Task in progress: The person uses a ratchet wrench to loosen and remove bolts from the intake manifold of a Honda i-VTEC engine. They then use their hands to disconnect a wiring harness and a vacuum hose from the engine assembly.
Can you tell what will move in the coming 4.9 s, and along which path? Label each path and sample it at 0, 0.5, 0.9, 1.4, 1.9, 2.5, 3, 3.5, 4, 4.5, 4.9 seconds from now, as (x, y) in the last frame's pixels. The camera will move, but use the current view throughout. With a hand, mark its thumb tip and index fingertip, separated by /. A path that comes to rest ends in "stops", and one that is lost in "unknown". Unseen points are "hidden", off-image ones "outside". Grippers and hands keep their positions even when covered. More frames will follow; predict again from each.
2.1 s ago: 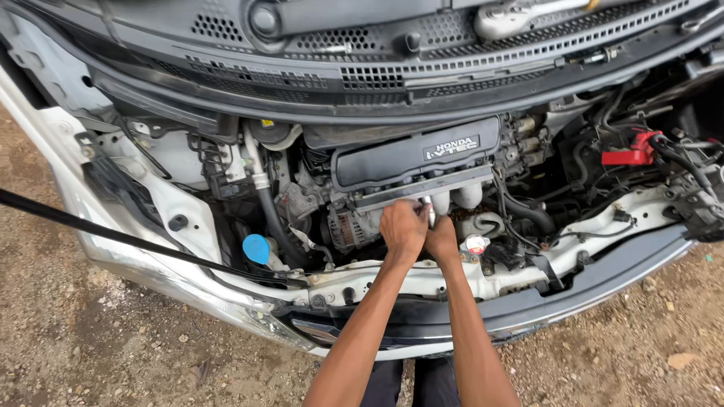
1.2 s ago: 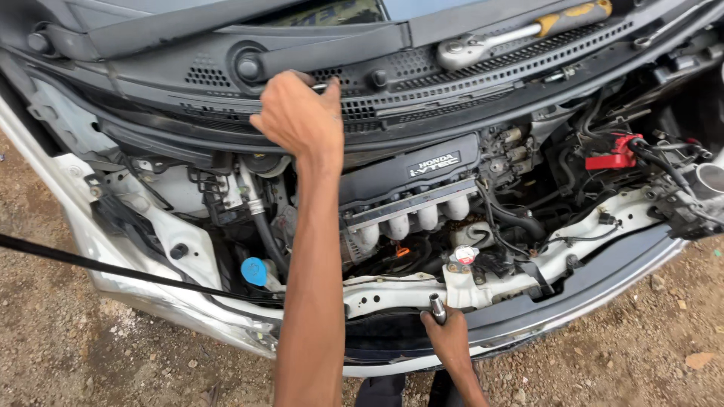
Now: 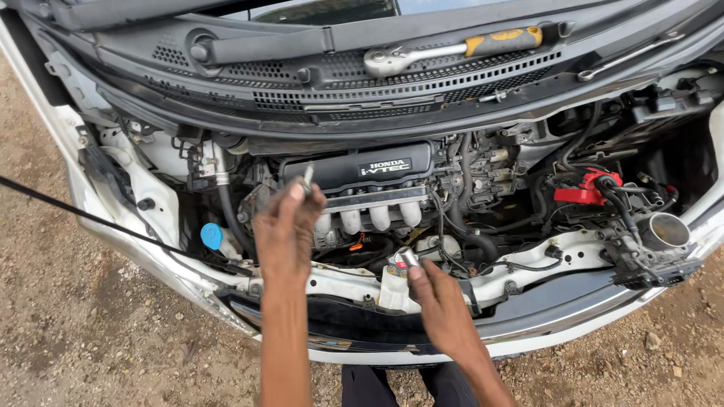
chrome deep socket: (409, 261) (310, 331) (331, 314) (381, 323) (400, 291) (402, 224) (399, 214) stops
metal bolt: (307, 179) (274, 302) (303, 289) (357, 296) (375, 270) (390, 207) (396, 204) (395, 206) hidden hidden hidden
left hand: (304, 191)/(304, 184) (279, 324)/(279, 315) (313, 305)/(309, 298) (363, 298)/(363, 316) (388, 274)/(386, 267) (398, 208)/(389, 208) (396, 213)/(391, 214) (402, 213)/(393, 211) (407, 213)/(393, 211) (386, 233)/(388, 236) (408, 225)/(396, 232)
right hand: (413, 268)/(420, 256) (300, 338)/(314, 345) (325, 316)/(327, 322) (377, 334)/(388, 334) (399, 302)/(410, 302) (404, 233)/(405, 228) (400, 230)/(407, 232) (405, 228)/(408, 232) (409, 220)/(411, 233) (397, 235)/(402, 240) (400, 230)/(405, 229)

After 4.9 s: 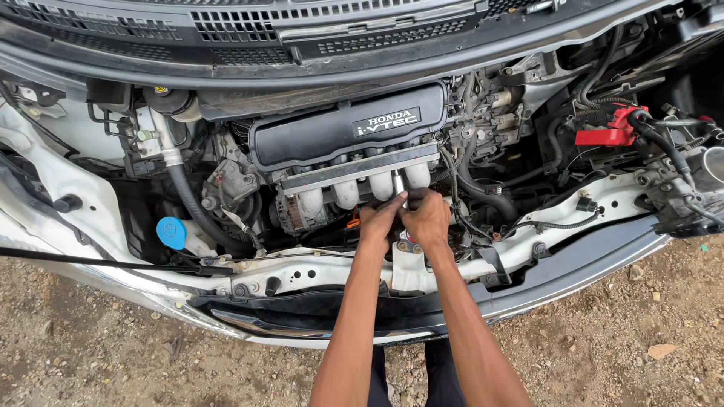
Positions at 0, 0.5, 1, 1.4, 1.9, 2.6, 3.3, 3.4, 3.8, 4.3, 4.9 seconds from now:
left hand: (411, 193)/(395, 201) (411, 186)/(400, 190) (411, 186)/(397, 189) (413, 186)/(399, 189) (404, 187)/(397, 192) (416, 181)/(404, 191) (411, 182)/(402, 189) (411, 185)/(403, 191) (411, 183)/(404, 191) (412, 187)/(403, 192) (412, 179)/(403, 186)

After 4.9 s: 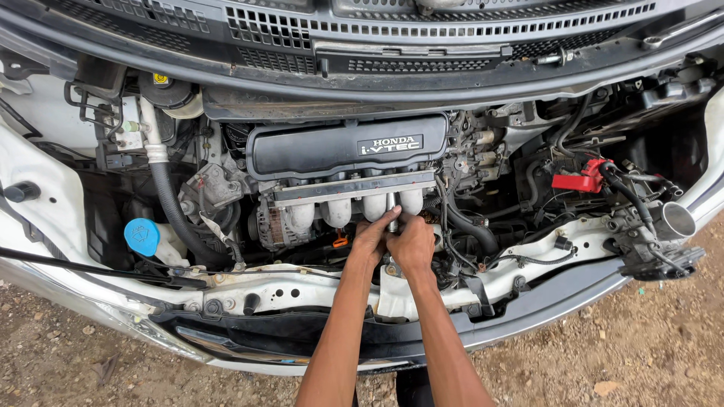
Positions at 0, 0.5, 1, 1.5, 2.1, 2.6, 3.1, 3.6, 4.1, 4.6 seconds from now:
left hand: (405, 205)/(393, 211) (400, 211)/(394, 218) (408, 212)/(399, 219) (406, 212)/(393, 217) (409, 210)/(400, 215) (400, 213)/(384, 220) (405, 212)/(387, 215) (399, 211)/(378, 217) (405, 213)/(390, 216) (393, 220)/(381, 227)
right hand: (389, 230)/(399, 224) (395, 225)/(400, 222) (388, 228)/(400, 225) (395, 230)/(399, 219) (389, 225)/(395, 214) (390, 224)/(394, 220) (388, 229)/(394, 218) (393, 224)/(394, 219) (386, 225)/(392, 224) (396, 231)/(434, 202)

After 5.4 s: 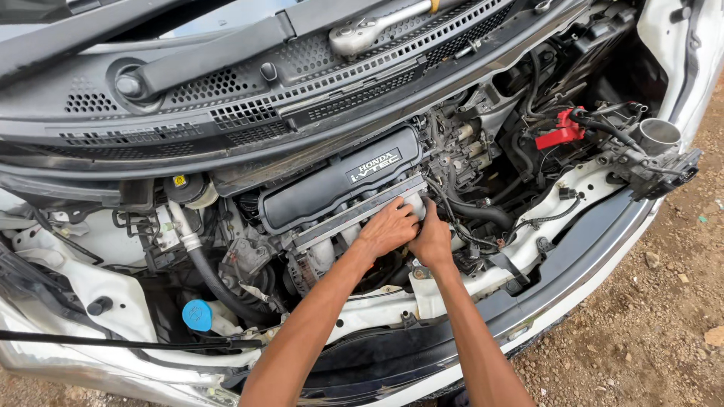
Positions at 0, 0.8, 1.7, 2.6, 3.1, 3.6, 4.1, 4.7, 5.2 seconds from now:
chrome deep socket: hidden hidden hidden hidden hidden hidden (418, 221) (440, 204) (447, 216)
left hand: (407, 226)/(406, 230) (405, 225)/(405, 229) (405, 223)/(408, 231) (426, 221)/(425, 227) (410, 216)/(410, 225) (412, 221)/(410, 232) (398, 215)/(421, 186) (407, 203)/(424, 173) (434, 210)/(443, 207)
right hand: (419, 234)/(427, 199) (413, 235)/(424, 208) (412, 231)/(427, 211) (423, 231)/(431, 206) (422, 233)/(428, 216) (423, 232)/(425, 212) (426, 239)/(435, 231) (442, 218)/(450, 210) (441, 221)/(447, 212)

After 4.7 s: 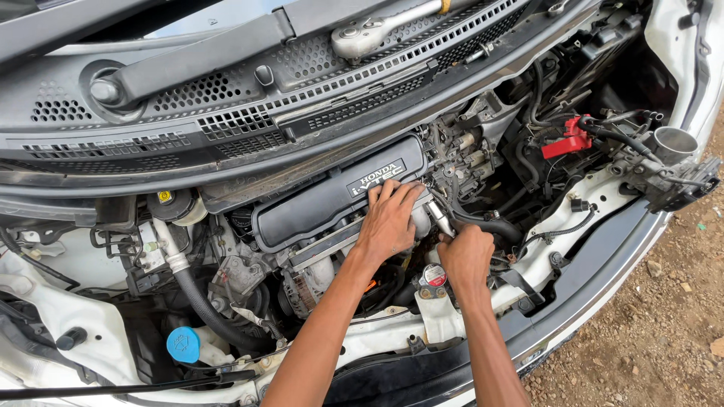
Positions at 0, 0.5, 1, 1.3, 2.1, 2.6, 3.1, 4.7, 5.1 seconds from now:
ratchet wrench with yellow-grey handle: (419, 12) (419, 12) (419, 12) (419, 12) (419, 12) (419, 12) (419, 12) (499, 210) (429, 342)
chrome deep socket: (440, 220) (448, 233) (443, 234) (443, 233) (441, 233) (439, 226) (434, 211) (661, 319) (546, 365)
left hand: (406, 220)/(423, 189) (434, 226)/(443, 223) (437, 216)/(446, 217) (432, 233)/(450, 221) (432, 227)/(443, 221) (434, 218)/(437, 219) (356, 405)/(366, 378) (515, 207)/(530, 213) (438, 356)/(451, 342)
right hand: (442, 235)/(451, 227) (441, 238)/(448, 229) (443, 230)/(442, 233) (437, 232)/(441, 232) (437, 234)/(439, 232) (433, 233)/(441, 227) (436, 205)/(443, 242) (662, 321)/(635, 322) (561, 363)/(533, 357)

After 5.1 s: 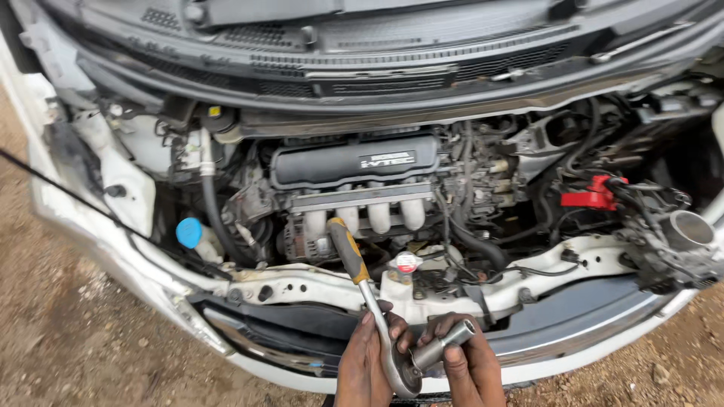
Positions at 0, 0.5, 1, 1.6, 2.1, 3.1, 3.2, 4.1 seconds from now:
ratchet wrench with yellow-grey handle: (369, 300) outside (345, 397) (352, 367) (317, 336) (340, 323) (345, 324) (317, 269)
chrome deep socket: (443, 344) (355, 368) (388, 367) (370, 294) (349, 271) (380, 273) (382, 277) (307, 233)
left hand: (371, 314)/(388, 308) outside unknown
right hand: (453, 344)/(440, 337) (359, 359)/(346, 370) (393, 350)/(381, 366) (366, 290)/(360, 297) (335, 274)/(340, 267) (379, 277)/(387, 263) (381, 279)/(389, 264) (308, 282)/(317, 259)

